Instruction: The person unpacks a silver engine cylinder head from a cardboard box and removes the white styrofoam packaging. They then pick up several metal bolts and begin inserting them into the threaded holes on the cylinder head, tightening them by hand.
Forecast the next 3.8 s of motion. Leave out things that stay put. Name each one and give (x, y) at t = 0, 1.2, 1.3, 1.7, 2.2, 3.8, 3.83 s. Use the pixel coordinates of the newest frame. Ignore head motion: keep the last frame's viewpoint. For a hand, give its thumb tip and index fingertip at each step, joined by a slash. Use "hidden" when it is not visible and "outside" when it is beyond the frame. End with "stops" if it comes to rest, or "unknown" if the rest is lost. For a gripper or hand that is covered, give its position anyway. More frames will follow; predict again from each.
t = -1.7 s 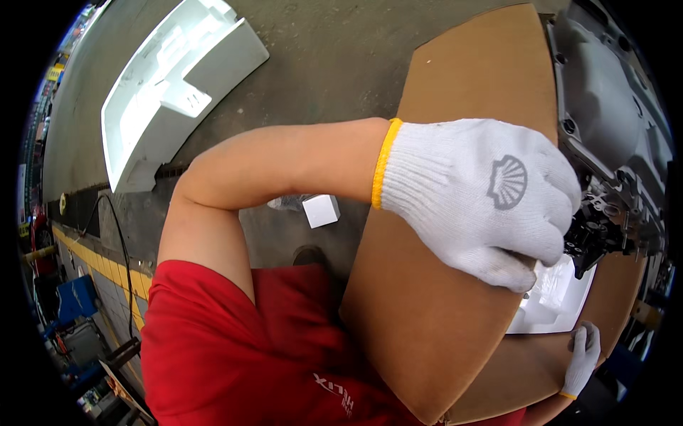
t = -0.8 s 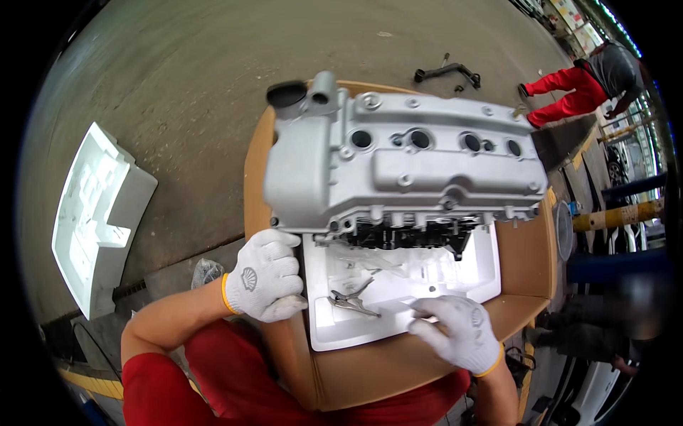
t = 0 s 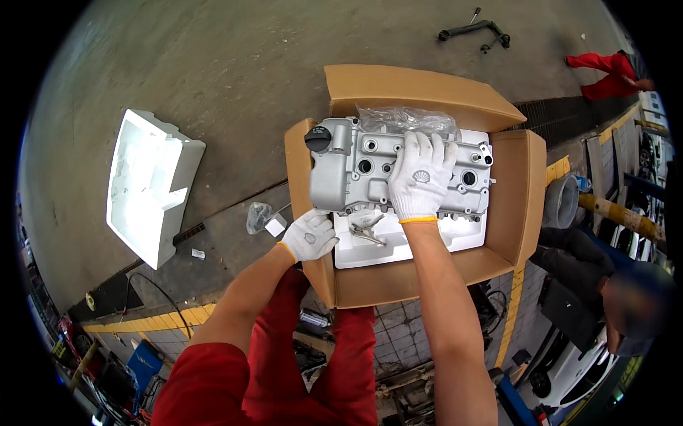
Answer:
white styrofoam packing lid: (149, 186) (149, 186) (149, 186) (149, 186) (154, 179) outside outside
left hand: (336, 240)/(330, 237) (328, 256)/(330, 250) (305, 247)/(308, 241) (183, 189)/(183, 192) (190, 198)/(185, 190) (279, 21)/(277, 17) (292, 20)/(286, 13)
right hand: (403, 149)/(413, 137) (394, 152)/(413, 136) (402, 157)/(421, 143) (421, 158)/(436, 145) (427, 161)/(442, 146) (397, 175)/(413, 172) (395, 176)/(411, 174)

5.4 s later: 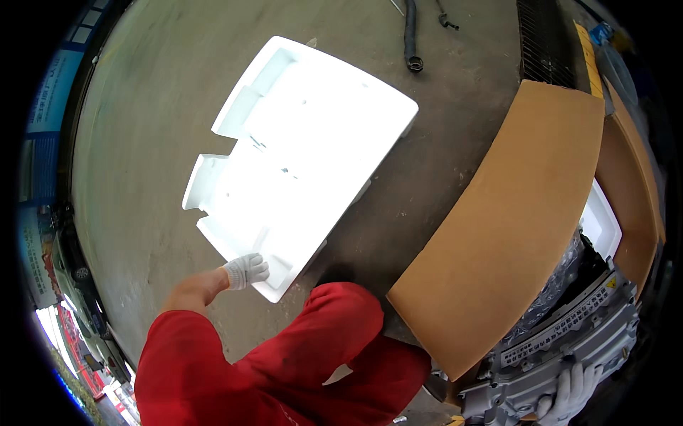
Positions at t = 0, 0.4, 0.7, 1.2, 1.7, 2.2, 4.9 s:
left hand: (255, 276)/(264, 272) (253, 276)/(261, 273) (255, 272)/(263, 271) (254, 276)/(264, 270) (266, 200)/(268, 195) (304, 179)/(304, 175) (276, 137)/(273, 134)

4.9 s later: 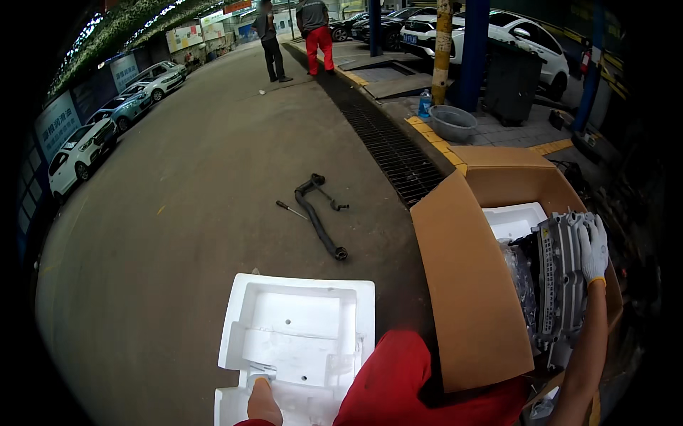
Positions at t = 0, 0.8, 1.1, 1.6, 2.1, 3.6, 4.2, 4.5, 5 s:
bunch of metal stud bolts: (263, 370) (263, 370) (255, 371) (264, 368) (268, 370) hidden hidden (258, 369) (430, 405)
left hand: (266, 362)/(260, 361) (257, 372)/(255, 377) (262, 369)/(257, 374) (257, 373)/(263, 376) (261, 369)/(257, 364) (271, 376)/(269, 377) (263, 371)/(263, 371) (259, 363)/(262, 365) (400, 385)/(403, 391)
right hand: (587, 230)/(592, 223) (596, 219)/(596, 206) (602, 218)/(603, 205) (605, 218)/(606, 205) (601, 220)/(602, 206) (599, 225)/(603, 211) (581, 230)/(587, 222) (587, 228)/(598, 220) (402, 425)/(416, 366)

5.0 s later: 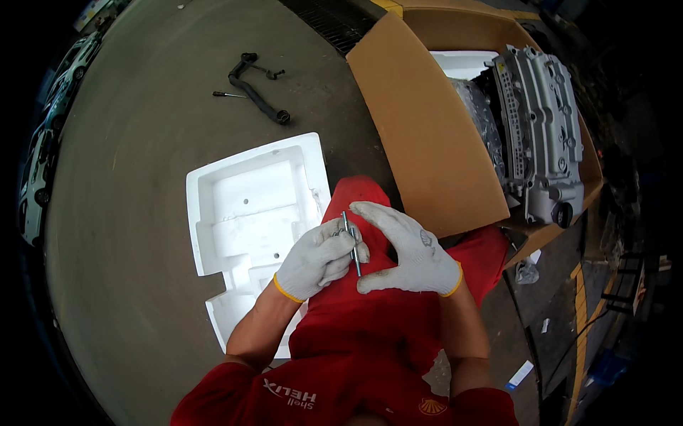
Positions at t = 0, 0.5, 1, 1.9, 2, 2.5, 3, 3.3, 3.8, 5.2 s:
bunch of metal stud bolts: (351, 242) (379, 273) (390, 288) (388, 288) (391, 287) (373, 277) (375, 279) (376, 280) (378, 281) hidden
left hand: (350, 232)/(357, 241) (381, 261)/(384, 273) (391, 280)/(399, 285) (386, 270)/(397, 282) (364, 250)/(392, 272) (332, 229)/(396, 239) (339, 231)/(403, 240) (338, 231)/(402, 239) (341, 232)/(403, 238) (404, 263)/(415, 255)
right hand: (365, 284)/(362, 205) (372, 309)/(376, 233) (380, 321)/(378, 254) (378, 313)/(386, 259) (378, 312)/(388, 258) (378, 303)/(397, 252) (375, 302)/(387, 251) (375, 305)/(387, 250) (372, 302)/(383, 253) (392, 284)/(389, 287)

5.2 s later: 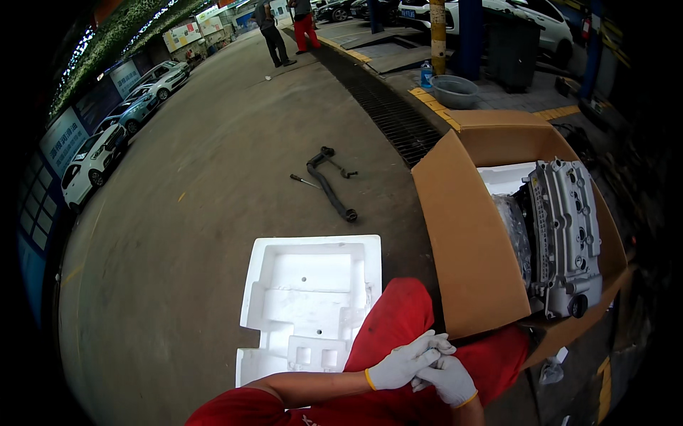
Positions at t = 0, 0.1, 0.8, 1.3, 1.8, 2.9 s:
bunch of metal stud bolts: hidden hidden (434, 363) (513, 381) (566, 293) (543, 284)
left hand: (432, 348)/(442, 344) (432, 347)/(443, 344) (441, 364)/(449, 366) (412, 295)/(417, 286) (328, 301)/(311, 291) (345, 290)/(336, 268)
right hand: (418, 366)/(414, 369) (418, 365)/(415, 367) (420, 378)/(410, 385) (498, 377)/(489, 378) (556, 288)/(546, 286) (532, 283)/(528, 287)

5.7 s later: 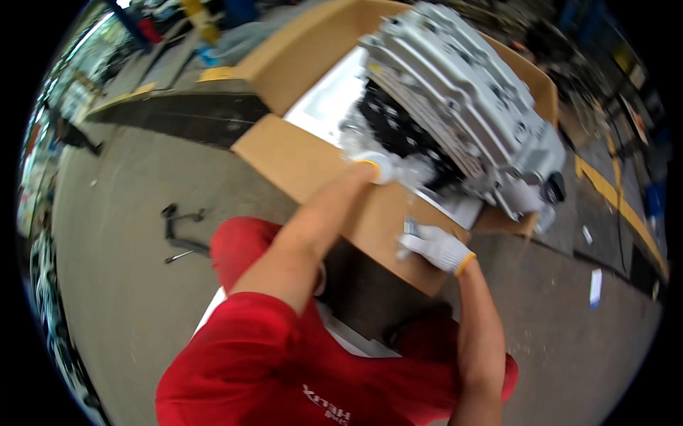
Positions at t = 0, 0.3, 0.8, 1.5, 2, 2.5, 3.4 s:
bunch of metal stud bolts: (411, 227) (419, 231) (423, 230) (425, 216) stops
brown cardboard box: (400, 138) (415, 144) (387, 132) (413, 147) (406, 142) (403, 142) (408, 146)
clear crumpled plastic wrap: (384, 154) (399, 158) (387, 150) (400, 164) stops
left hand: (403, 172)/(402, 161) (405, 162)/(406, 158) (455, 205)/(444, 198) (427, 153)/(418, 144) (388, 75)/(388, 57) (382, 71)/(398, 58) (394, 68)/(389, 69)
right hand: (413, 240)/(412, 249) (410, 241)/(409, 252) (408, 238)/(404, 242) (421, 223)/(412, 230) stops

